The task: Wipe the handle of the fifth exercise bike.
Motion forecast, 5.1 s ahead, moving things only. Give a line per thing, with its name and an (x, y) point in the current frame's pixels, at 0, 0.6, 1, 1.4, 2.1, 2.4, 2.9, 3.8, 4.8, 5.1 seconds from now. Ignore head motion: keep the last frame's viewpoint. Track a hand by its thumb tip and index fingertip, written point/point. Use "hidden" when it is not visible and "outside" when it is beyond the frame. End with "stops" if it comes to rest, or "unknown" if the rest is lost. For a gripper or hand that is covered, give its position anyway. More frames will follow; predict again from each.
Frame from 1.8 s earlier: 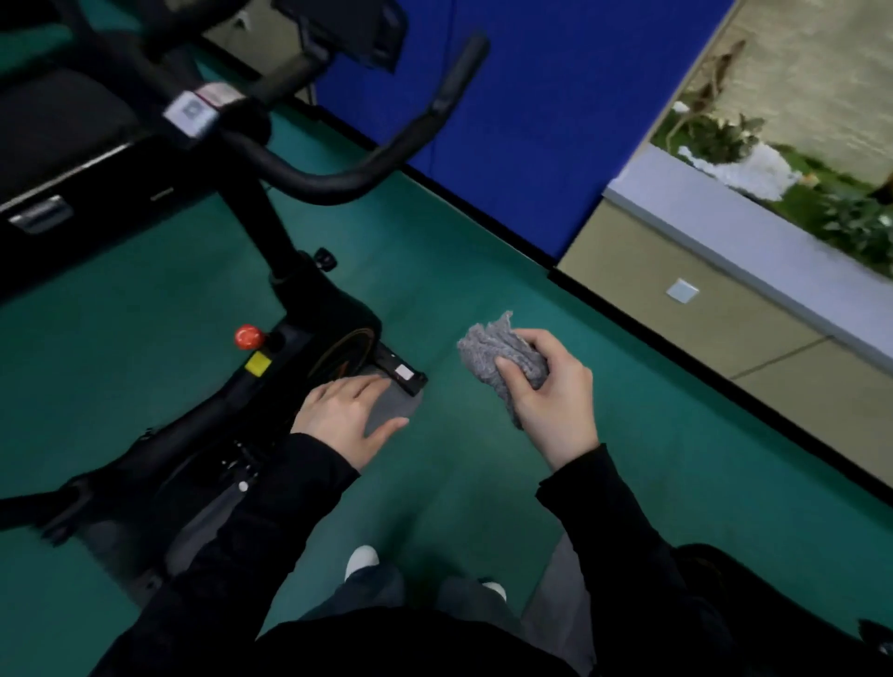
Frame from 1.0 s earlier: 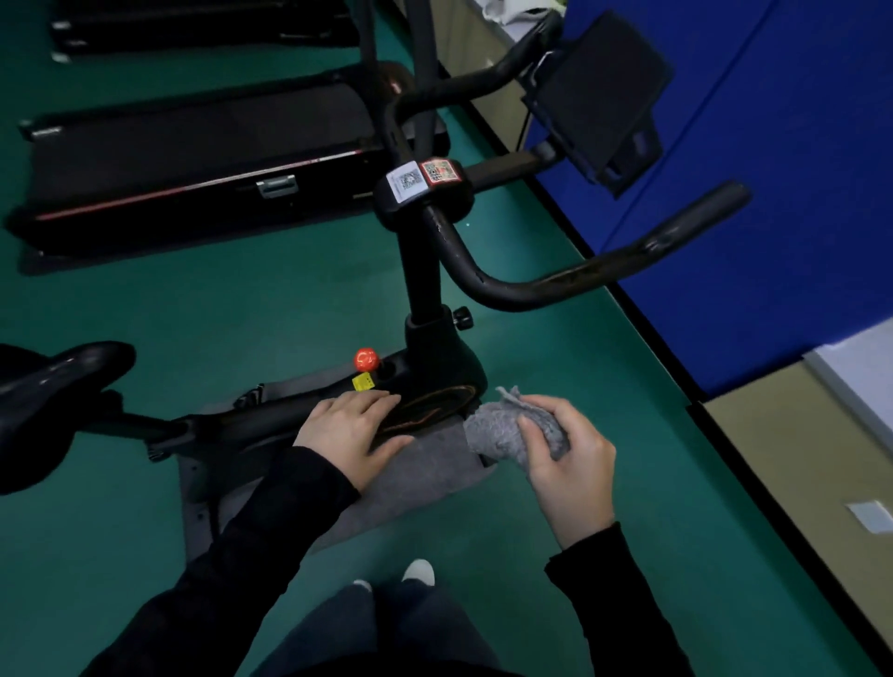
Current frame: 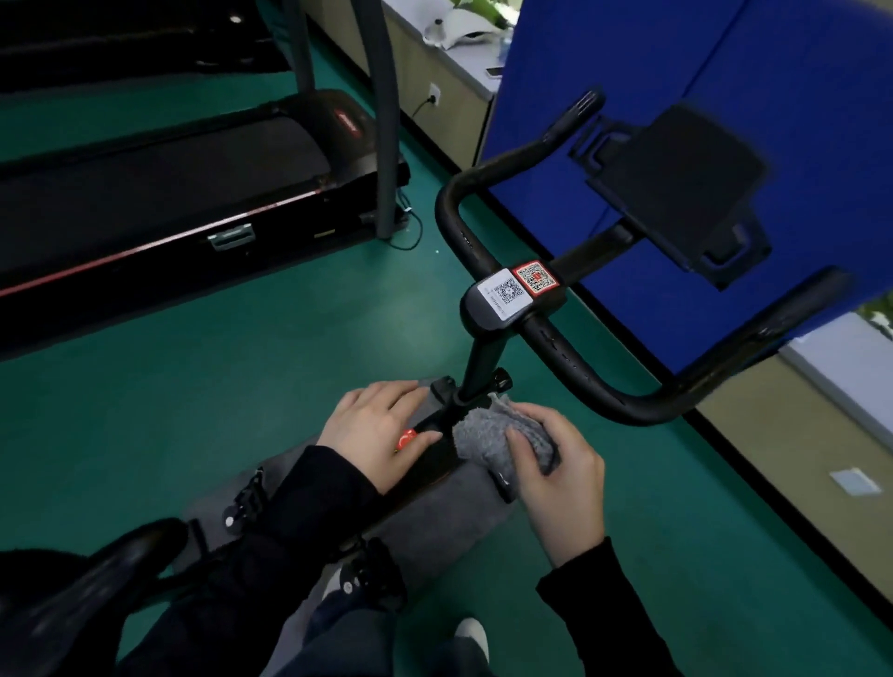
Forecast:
gray cleaning cloth: (500, 440) (571, 312) (563, 317) (562, 325) (554, 323) (552, 327) (579, 351) (584, 349) (526, 420) (528, 394)
left hand: (440, 426)/(429, 378) (499, 356)/(502, 312) (510, 333)/(515, 298) (514, 325)/(517, 298) (509, 331)/(519, 297) (507, 332)/(519, 297) (505, 335)/(519, 299) (540, 349)/(552, 314) (526, 322)/(547, 316) (525, 324)/(547, 318)
right hand: (513, 432)/(510, 412) (593, 313)/(585, 291) (590, 328)/(582, 310) (558, 332)/(572, 318) (552, 332)/(557, 328) (553, 334)/(562, 326) (573, 323)/(571, 346) (586, 356)/(597, 351) (504, 419)/(562, 393) (521, 378)/(531, 380)

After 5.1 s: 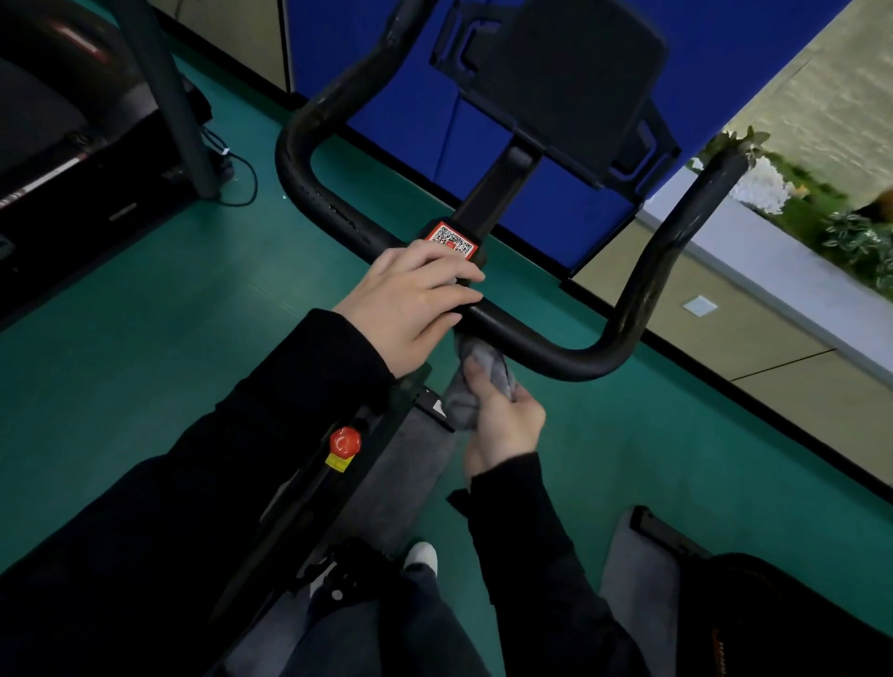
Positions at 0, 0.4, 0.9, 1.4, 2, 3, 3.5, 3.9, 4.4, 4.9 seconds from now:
gray cleaning cloth: (476, 380) (451, 367) (480, 382) (526, 405) (575, 416) (620, 396) (647, 344) (604, 319) (577, 316) (572, 318)
left hand: (454, 310)/(474, 293) (448, 309)/(473, 290) (458, 316)/(472, 293) (481, 321)/(487, 294) (516, 336)/(509, 311) (533, 348)/(511, 314) (530, 349)/(512, 314) (531, 352)/(510, 316) (530, 351)/(509, 313) (539, 349)/(511, 313)
right hand: (463, 366)/(473, 362) (437, 336)/(444, 331) (479, 350)/(482, 352) (529, 372)/(525, 384) (567, 383)/(585, 386) (598, 371)/(618, 379) (624, 330)/(630, 335) (571, 333)/(580, 324) (557, 335)/(570, 327) (558, 343)/(573, 336)

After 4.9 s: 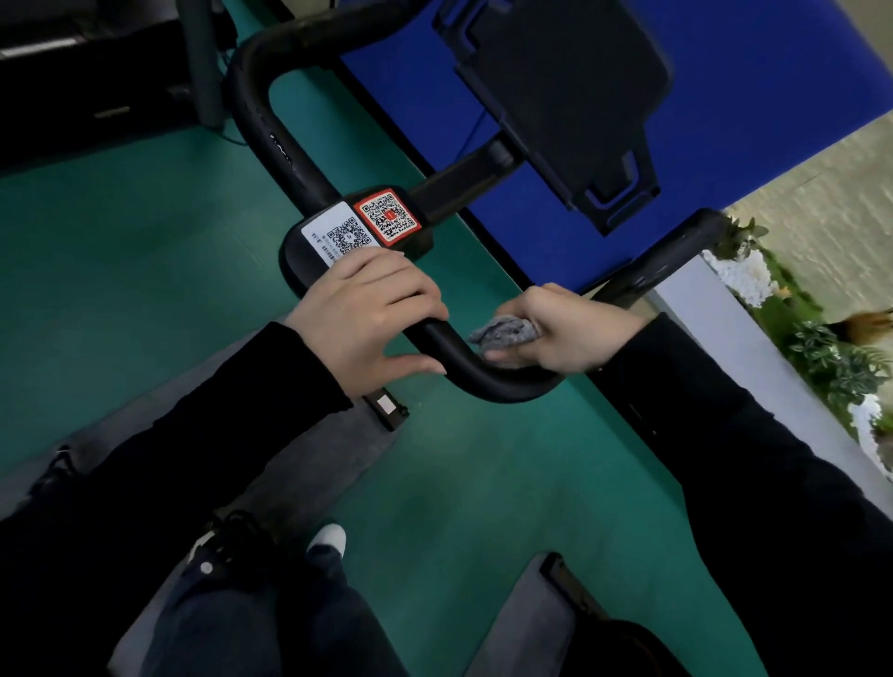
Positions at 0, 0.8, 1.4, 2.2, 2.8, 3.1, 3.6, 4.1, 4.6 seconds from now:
gray cleaning cloth: (505, 334) (598, 357) (591, 392) (532, 425) (533, 402) (558, 382) (569, 396) (577, 389) (615, 342)
left hand: (455, 354)/(438, 308) (519, 387)/(491, 359) (519, 384)/(489, 361) (520, 390)/(489, 361) (516, 388)/(490, 359) (523, 385)/(491, 357) (562, 385)/(530, 345) stops
right hand: (483, 356)/(501, 352) (583, 350)/(597, 340) (595, 368)/(601, 371) (515, 410)/(531, 385) (514, 402)/(528, 379) (543, 382)/(550, 360) (571, 378)/(573, 369) (576, 373)/(598, 361) (603, 339)/(613, 330)

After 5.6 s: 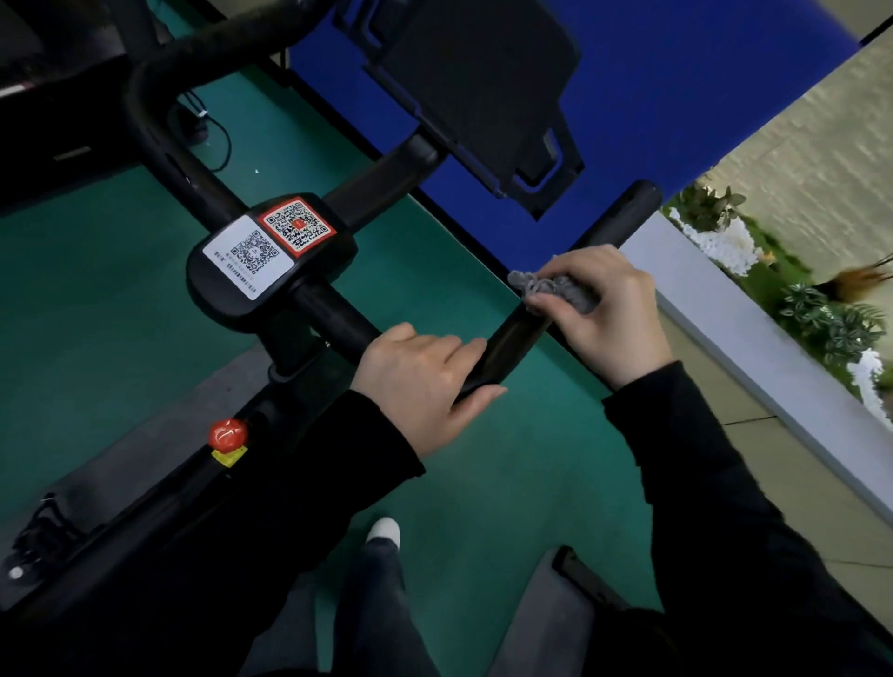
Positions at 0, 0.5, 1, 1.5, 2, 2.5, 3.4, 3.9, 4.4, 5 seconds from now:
gray cleaning cloth: (553, 290) (520, 283) (490, 306) (503, 286) (585, 301) (577, 316) (530, 315) (582, 313) (594, 285) (595, 250)
left hand: (503, 377)/(473, 342) (504, 373)/(477, 343) (503, 375)/(478, 343) (503, 374)/(479, 343) (508, 375)/(480, 349) (544, 330)/(515, 297) (539, 332)/(516, 298) (566, 317)/(519, 275) (556, 310)/(530, 273) (559, 309)/(530, 275)
right hand: (531, 291)/(540, 280) (502, 292)/(500, 284) (476, 315)/(474, 306) (489, 303)/(493, 294) (576, 298)/(589, 299) (576, 313)/(598, 307) (537, 321)/(531, 297) (578, 303)/(596, 293) (574, 288)/(585, 271) (585, 253)/(584, 241)

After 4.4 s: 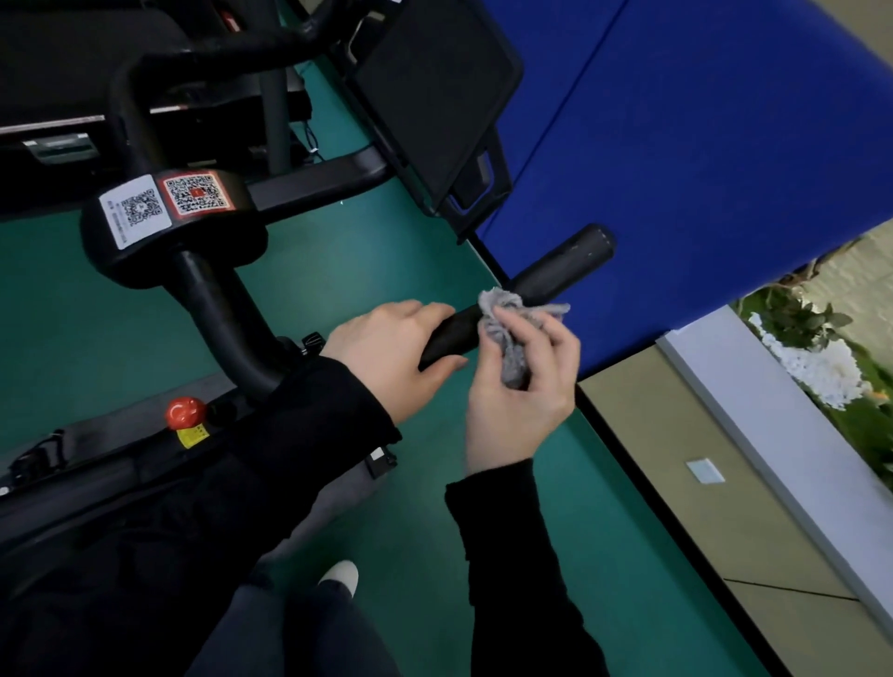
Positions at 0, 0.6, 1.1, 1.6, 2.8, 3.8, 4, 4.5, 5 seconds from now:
gray cleaning cloth: (512, 329) (517, 289) (478, 264) (474, 292) (552, 225) (595, 230) (591, 267) (541, 278) (543, 360)
left hand: (467, 349)/(456, 305) (471, 348)/(456, 307) (472, 351)/(450, 315) (471, 344)/(454, 305) (508, 328)/(478, 277) (518, 323)/(513, 273) (514, 324)/(511, 274) (516, 324)/(510, 273) (520, 325)/(512, 256)
right hand: (490, 328)/(502, 311) (507, 291)/(506, 277) (466, 280)/(464, 273) (465, 296)/(459, 291) (552, 254)/(537, 245) (621, 230)/(612, 215) (602, 282)/(606, 256) (549, 299)/(556, 270) (539, 364)/(545, 336)

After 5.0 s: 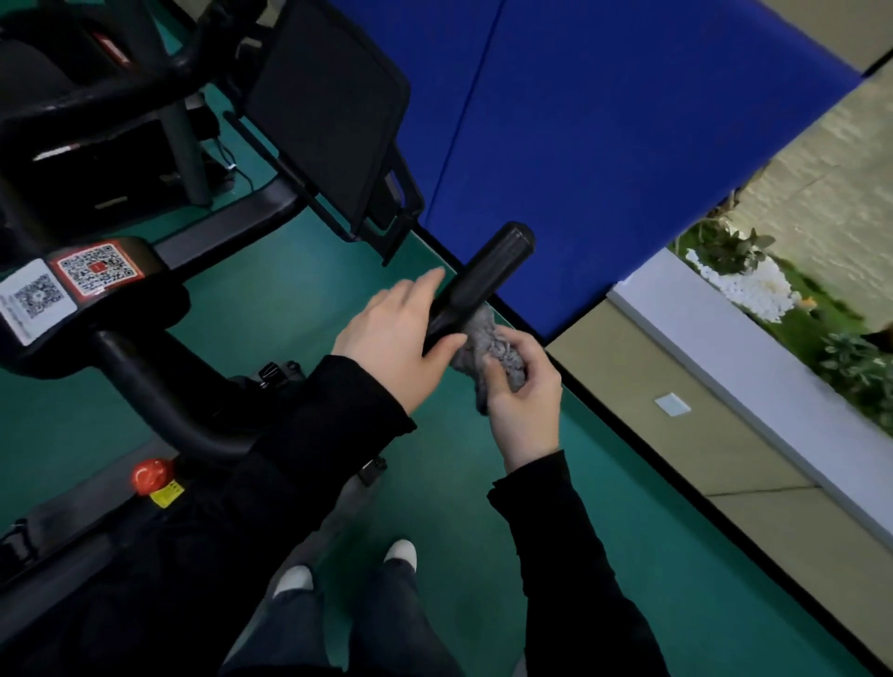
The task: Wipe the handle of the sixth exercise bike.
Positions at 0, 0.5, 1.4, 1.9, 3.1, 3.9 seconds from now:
gray cleaning cloth: (490, 355) (553, 442) outside (814, 516) (687, 227) (554, 108)
left hand: (459, 329)/(439, 262) (491, 403)/(493, 358) (667, 586)/(655, 518) (659, 480)/(648, 428) (602, 262)/(573, 236) (491, 176)/(460, 162)
right hand: (487, 359)/(487, 333) (555, 441)/(563, 422) (862, 676)/(884, 664) (805, 518)/(827, 503) (684, 227)/(688, 219) (552, 111)/(552, 100)

